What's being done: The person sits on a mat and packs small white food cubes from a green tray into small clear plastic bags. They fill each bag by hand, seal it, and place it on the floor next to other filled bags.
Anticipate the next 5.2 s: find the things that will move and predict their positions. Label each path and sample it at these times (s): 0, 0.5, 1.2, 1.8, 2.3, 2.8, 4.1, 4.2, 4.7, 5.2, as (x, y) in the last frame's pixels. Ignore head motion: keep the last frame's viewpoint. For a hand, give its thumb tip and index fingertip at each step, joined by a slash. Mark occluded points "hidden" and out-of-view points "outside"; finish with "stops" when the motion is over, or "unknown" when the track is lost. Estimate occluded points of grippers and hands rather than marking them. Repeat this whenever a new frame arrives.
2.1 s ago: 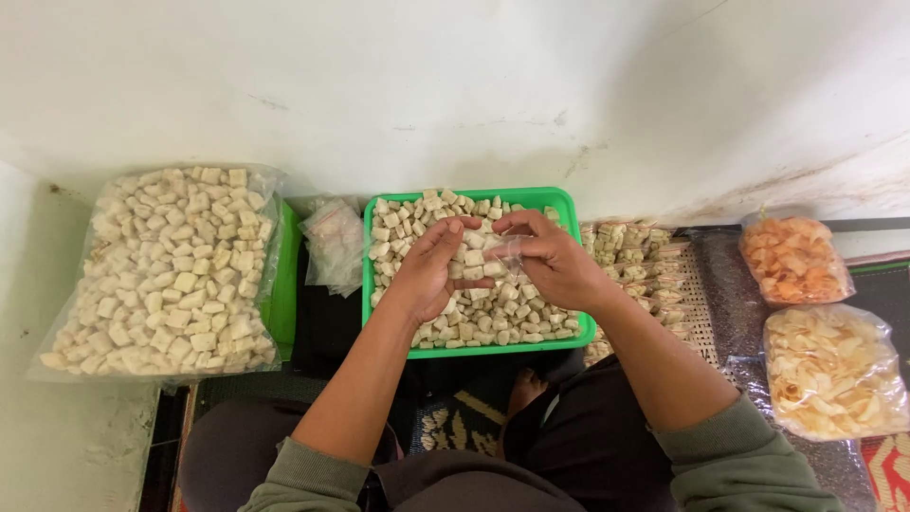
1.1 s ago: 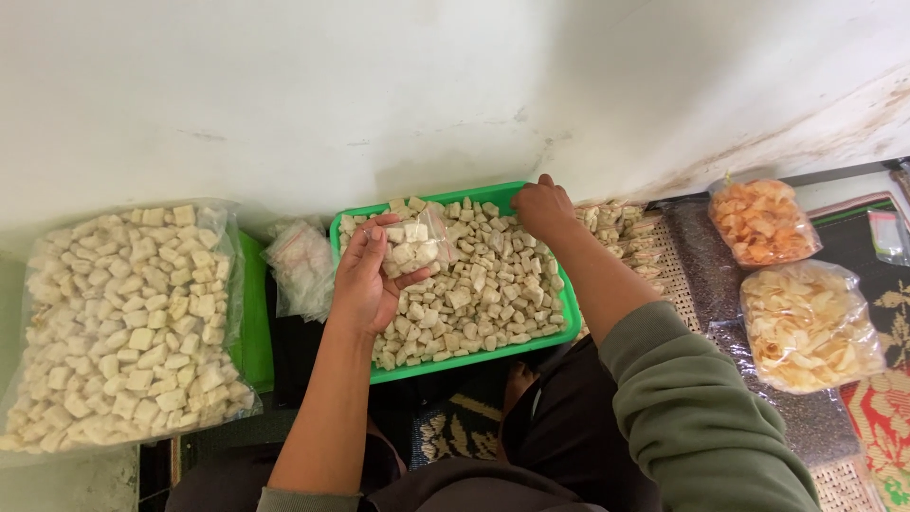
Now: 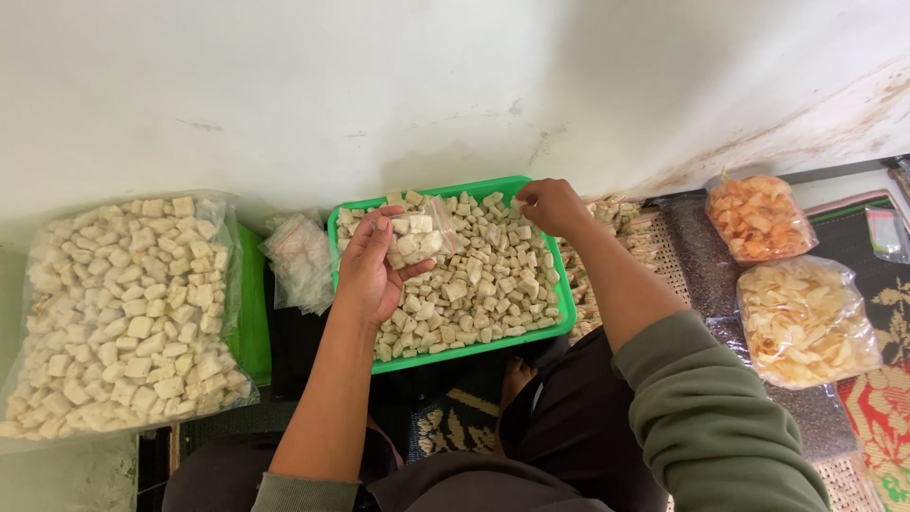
small clear zip bag of white cubes: (418, 238) (415, 237) (426, 240) (446, 258) (445, 270) stops
white food cube: hidden (496, 213) (479, 213) (472, 229) hidden hidden hidden hidden hidden hidden
left hand: (382, 220)/(395, 212) (376, 218)/(392, 211) (388, 222)/(405, 216) (412, 227)/(435, 230) (422, 230)/(444, 241) (425, 234)/(448, 243) (428, 236)/(448, 240) (426, 237)/(447, 242) (433, 245)/(450, 248) (439, 272)/(433, 226)
right hand: (527, 209)/(519, 199) (502, 220)/(502, 216) (494, 224)/(488, 206) (471, 246)/(472, 247) (465, 272)/(469, 274) (460, 274)/(462, 272) (464, 268)/(462, 271) (465, 269)/(458, 272) (461, 269)/(458, 272) (474, 265)/(458, 275)

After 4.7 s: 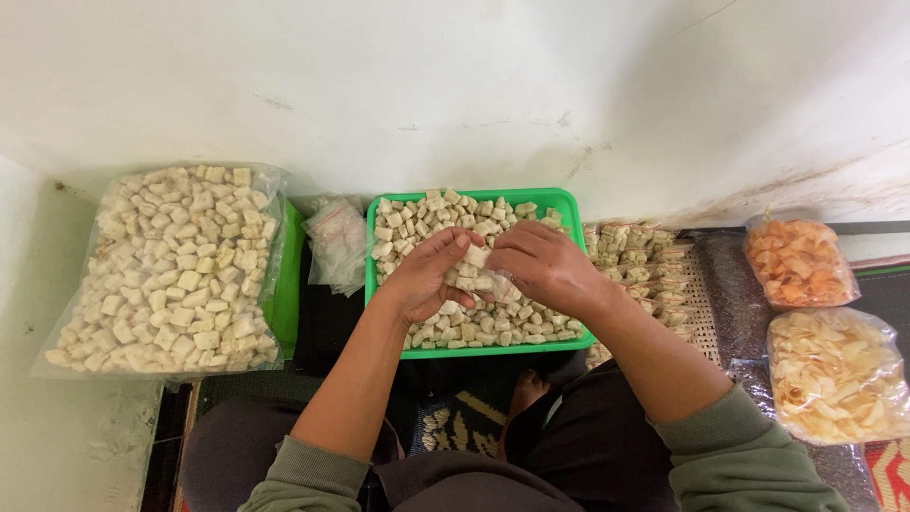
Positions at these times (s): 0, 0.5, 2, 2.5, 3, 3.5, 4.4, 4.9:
small clear zip bag of white cubes: (478, 270) (480, 267) (476, 257) (475, 255) (478, 269) (475, 261) (451, 243) (448, 242)
left hand: (467, 237)/(482, 243) (469, 264)/(468, 221) (477, 260)/(469, 237) (475, 258)/(464, 238) (494, 302)/(488, 256) (486, 284)/(486, 244) (461, 265)/(453, 231) (455, 265)/(447, 230)
right hand: (492, 262)/(489, 265) (504, 261)/(488, 269) (501, 250)/(497, 232) (506, 259)/(500, 242) (498, 250)/(493, 235) (496, 267)/(489, 256) (539, 224)/(531, 220) (533, 224)/(527, 223)

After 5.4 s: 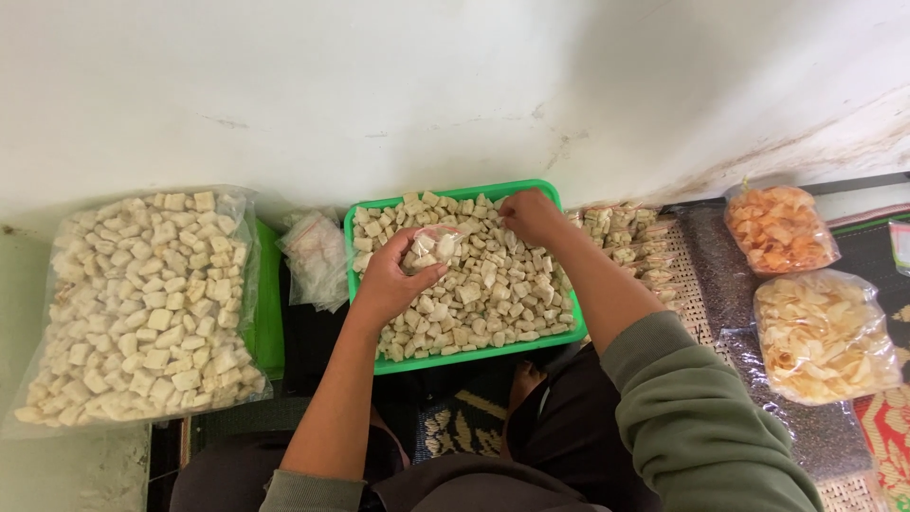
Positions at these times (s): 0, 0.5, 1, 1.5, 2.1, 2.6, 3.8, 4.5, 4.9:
small clear zip bag of white cubes: (434, 249) (456, 255) (468, 295) (462, 301) (464, 299) (459, 292) (459, 286) (424, 248) (426, 249)
white food cube: (502, 220) (483, 232) hidden hidden hidden hidden hidden hidden hidden
left hand: (445, 272)/(433, 236) (469, 281)/(454, 242) (471, 320)/(482, 285) (458, 322)/(470, 284) (462, 324)/(474, 281) (472, 320)/(472, 272) (464, 310)/(461, 275) (444, 260)/(429, 237) (445, 260)/(428, 237)
right hand: (506, 222)/(501, 217) (488, 238)/(481, 230) (480, 281)/(474, 277) (477, 287)/(478, 286) (472, 284)/(476, 288) (467, 283)/(473, 281) (472, 261)/(467, 249) (485, 230)/(486, 224) (488, 231)/(490, 226)

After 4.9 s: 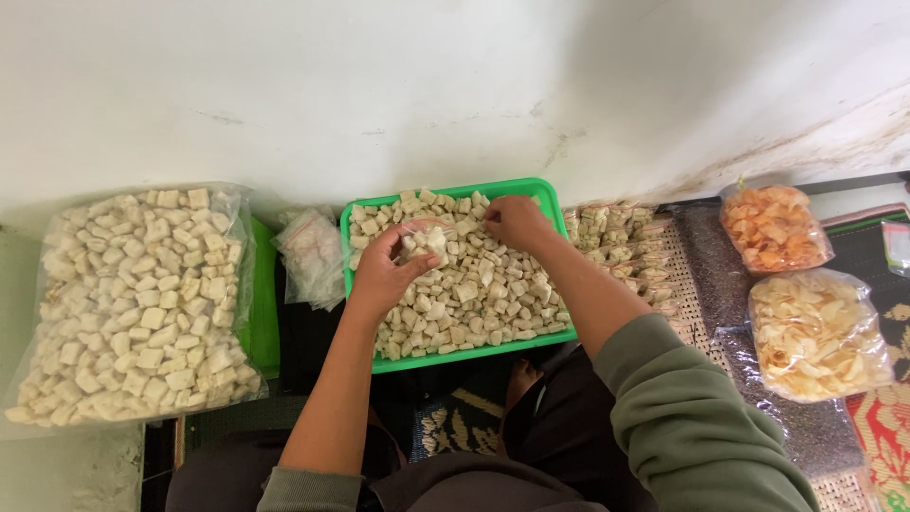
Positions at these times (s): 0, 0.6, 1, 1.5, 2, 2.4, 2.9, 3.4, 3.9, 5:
small clear zip bag of white cubes: (424, 243) (435, 245) (454, 271) (453, 268) (453, 267) (450, 265) (457, 271) (456, 269) (458, 268) (435, 250)
white food cube: (485, 222) (468, 220) (458, 256) hidden hidden hidden hidden hidden hidden hidden
left hand: (442, 255)/(425, 232) (447, 263)/(429, 235) (465, 293)/(457, 254) (468, 290)/(458, 239) (465, 285)/(457, 236) (465, 283)/(458, 232) (467, 293)/(463, 248) (467, 291)/(464, 242) (473, 288)/(465, 234) (451, 269)/(438, 229)
right hand: (485, 227)/(487, 222) (483, 224)/(476, 214) (470, 259)/(463, 256) (469, 253)/(463, 254) (473, 254)/(468, 248) (469, 251)/(466, 252) (468, 252)/(458, 251) (475, 247)/(462, 255) (473, 239)/(455, 252) (486, 228)/(488, 229)

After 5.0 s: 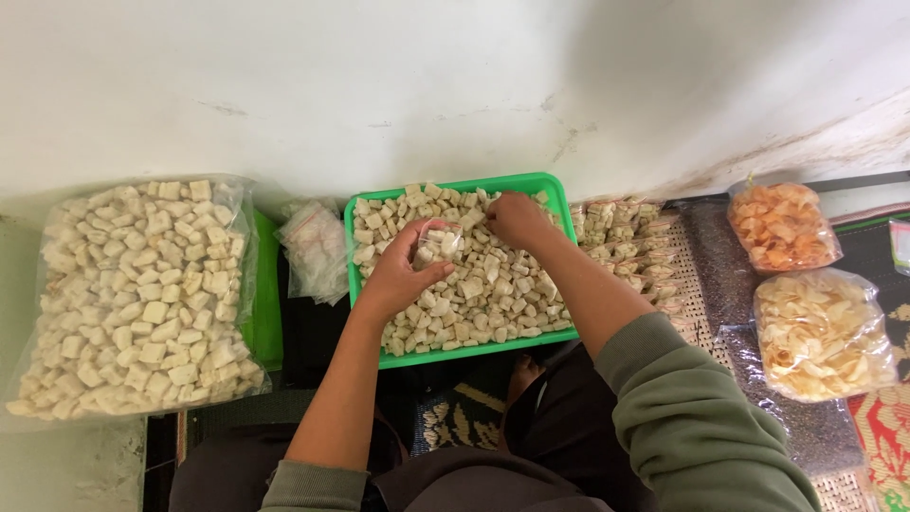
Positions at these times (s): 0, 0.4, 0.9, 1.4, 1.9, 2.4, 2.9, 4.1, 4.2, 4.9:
small clear zip bag of white cubes: (439, 246) (436, 246) (458, 276) (459, 293) (457, 272) (454, 263) (458, 269) (458, 262) (454, 257) (451, 256)
white food cube: hidden (498, 206) (475, 253) hidden hidden hidden hidden hidden hidden hidden
left hand: (455, 266)/(442, 224) (452, 262)/(441, 220) (462, 298)/(472, 256) (468, 322)/(484, 283) (474, 299)/(477, 258) (479, 295)/(475, 241) (471, 290)/(469, 243) (473, 294)/(463, 230) (469, 290)/(454, 230) (475, 285)/(458, 236)
right hand: (490, 223)/(491, 223) (497, 211)/(501, 210) (489, 257)/(481, 254) (473, 292)/(469, 293) (474, 260)/(465, 263) (466, 264)/(463, 245) (470, 266)/(468, 259) stops

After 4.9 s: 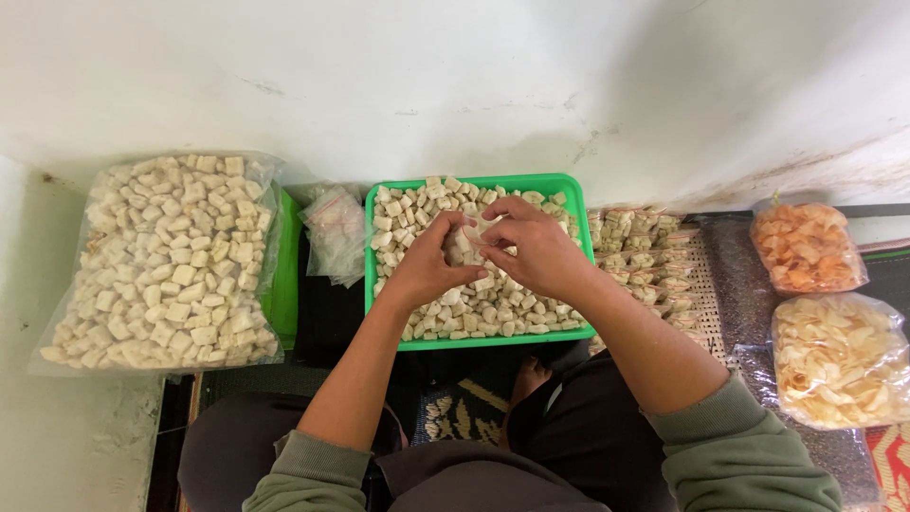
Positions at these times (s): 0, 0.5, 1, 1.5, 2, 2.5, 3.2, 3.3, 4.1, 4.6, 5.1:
small clear zip bag of white cubes: (465, 246) (465, 250) (464, 245) (461, 240) (458, 235) (461, 232) (451, 234) (449, 233) (453, 236) (454, 235) (469, 246)
white food cube: hidden hidden hidden hidden (509, 226) (497, 211) (530, 214) (527, 222) hidden hidden hidden
white food cube: hidden hidden hidden hidden hidden hidden hidden hidden hidden (524, 197) (481, 234)
left hand: (486, 276)/(473, 228) (484, 279)/(478, 228) (484, 269)/(477, 215) (480, 261)/(467, 217) (479, 254)/(457, 202) (474, 250)/(456, 201) (471, 253)/(452, 206) (469, 252)/(448, 208) (467, 252)/(447, 211) (471, 251)/(453, 210) (490, 271)/(474, 225)
right hand: (484, 250)/(485, 244) (481, 247)/(478, 240) (488, 256)/(477, 237) (537, 209)/(530, 207) (513, 232)/(513, 220) (510, 224)/(513, 203) (533, 222)/(537, 207) (530, 226)/(530, 212) (530, 219)/(535, 217) (525, 201)/(524, 194) (487, 237)/(493, 233)

